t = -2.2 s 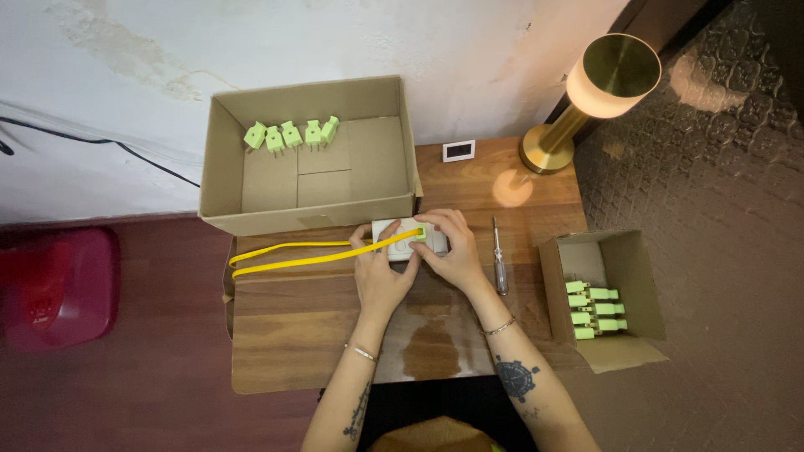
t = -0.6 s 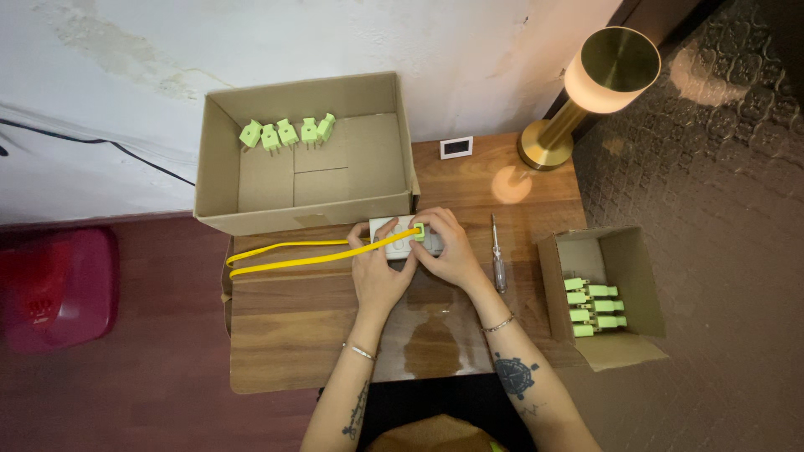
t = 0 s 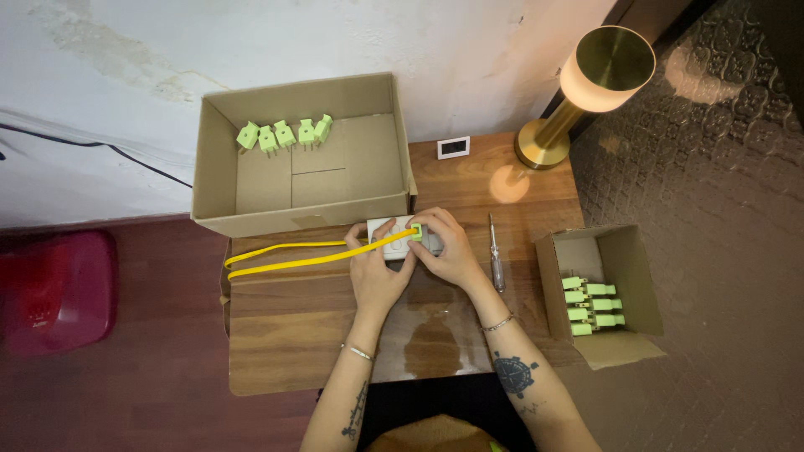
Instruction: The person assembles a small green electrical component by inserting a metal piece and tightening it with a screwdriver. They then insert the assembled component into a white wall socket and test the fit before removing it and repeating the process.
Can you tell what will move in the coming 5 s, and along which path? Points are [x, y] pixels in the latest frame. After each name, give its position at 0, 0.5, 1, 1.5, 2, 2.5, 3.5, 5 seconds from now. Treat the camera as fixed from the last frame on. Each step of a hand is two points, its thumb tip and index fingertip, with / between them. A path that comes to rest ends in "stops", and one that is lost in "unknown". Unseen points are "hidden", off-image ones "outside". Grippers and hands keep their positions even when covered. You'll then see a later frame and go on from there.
green plug with yellow cord: [416, 232] [415, 232] [416, 232] [417, 231] [418, 231] [417, 229] [442, 274] [447, 277]
left hand: [414, 252]/[394, 221] [415, 252]/[394, 222] [417, 251]/[394, 222] [418, 249]/[395, 222] [417, 250]/[394, 223] [416, 250]/[393, 223] [438, 301]/[435, 296] [453, 289]/[441, 271]
right hand: [408, 242]/[409, 227] [406, 242]/[408, 225] [408, 242]/[410, 225] [408, 241]/[411, 225] [409, 240]/[410, 223] [411, 238]/[410, 220] [441, 283]/[439, 269] [487, 268]/[501, 266]

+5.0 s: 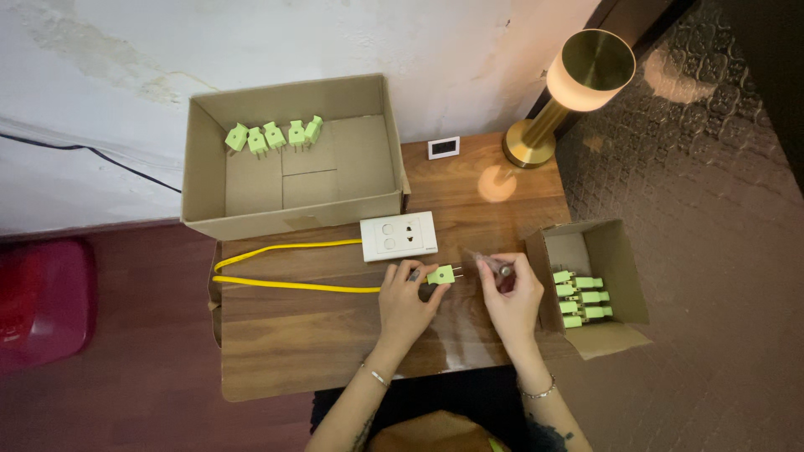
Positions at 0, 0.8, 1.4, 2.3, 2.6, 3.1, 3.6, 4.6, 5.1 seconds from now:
clear-handled screwdriver: [490, 264] [465, 260] [458, 257] [457, 264] [457, 261] [451, 262] stops
right hand: [480, 265]/[493, 262] [462, 262]/[466, 260] [443, 258]/[452, 251] [451, 272]/[452, 249] [447, 267]/[458, 256] [457, 263]/[441, 258] [438, 277]/[445, 265] [452, 267]/[438, 258] [440, 277]/[447, 262]

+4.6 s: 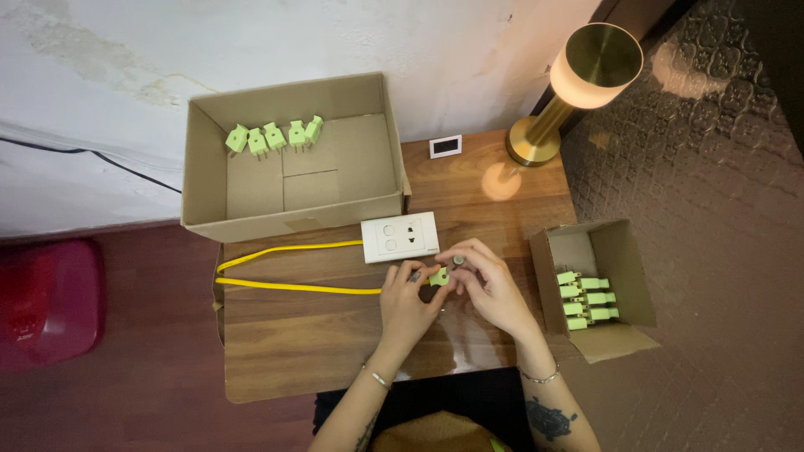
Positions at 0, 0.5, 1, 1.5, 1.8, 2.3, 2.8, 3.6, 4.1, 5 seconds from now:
right hand: [454, 268]/[440, 259] [442, 278]/[449, 264] [439, 280]/[446, 255] [455, 267]/[443, 254] [437, 281]/[444, 261] [445, 273]/[450, 260] [450, 267]/[442, 252] [457, 269]/[441, 253] [442, 286]/[449, 274] [442, 286]/[449, 276]

